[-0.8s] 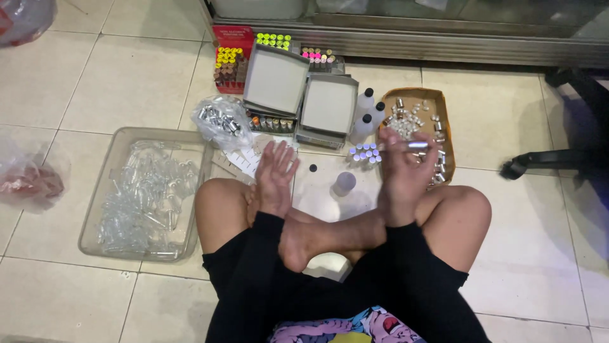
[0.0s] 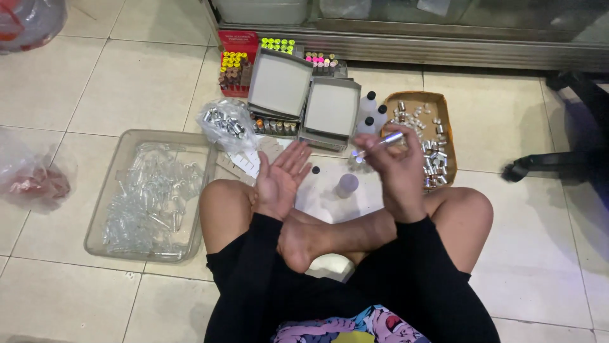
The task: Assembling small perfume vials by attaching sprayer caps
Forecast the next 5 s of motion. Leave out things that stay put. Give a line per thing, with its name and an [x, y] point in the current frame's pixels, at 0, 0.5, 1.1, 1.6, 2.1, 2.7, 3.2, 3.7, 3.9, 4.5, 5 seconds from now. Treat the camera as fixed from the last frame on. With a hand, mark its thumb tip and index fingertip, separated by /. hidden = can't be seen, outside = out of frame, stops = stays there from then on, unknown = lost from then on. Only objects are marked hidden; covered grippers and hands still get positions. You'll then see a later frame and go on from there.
glass perfume vial with silver cap: [383, 143] [392, 141] [374, 149] [338, 159] [325, 162] [369, 145] [374, 143] [402, 136] [332, 163] [334, 173] [350, 168]
left hand: [257, 151]/[295, 141] [255, 155]/[277, 137] [256, 148]/[281, 130] [279, 142]/[309, 138] [281, 132]/[316, 135] [279, 140]/[293, 140] [257, 145]/[277, 147] [251, 150]/[269, 148] [297, 133]/[309, 130] [287, 150]/[299, 145] [295, 153]/[301, 142]
right hand: [364, 140]/[386, 123] [369, 144]/[394, 122] [360, 146]/[384, 128] [322, 162]/[343, 147] [303, 175]/[327, 142] [348, 155]/[366, 125] [349, 155]/[369, 127] [384, 134]/[404, 120] [319, 161]/[344, 150] [313, 179]/[329, 157] [337, 167]/[346, 153]

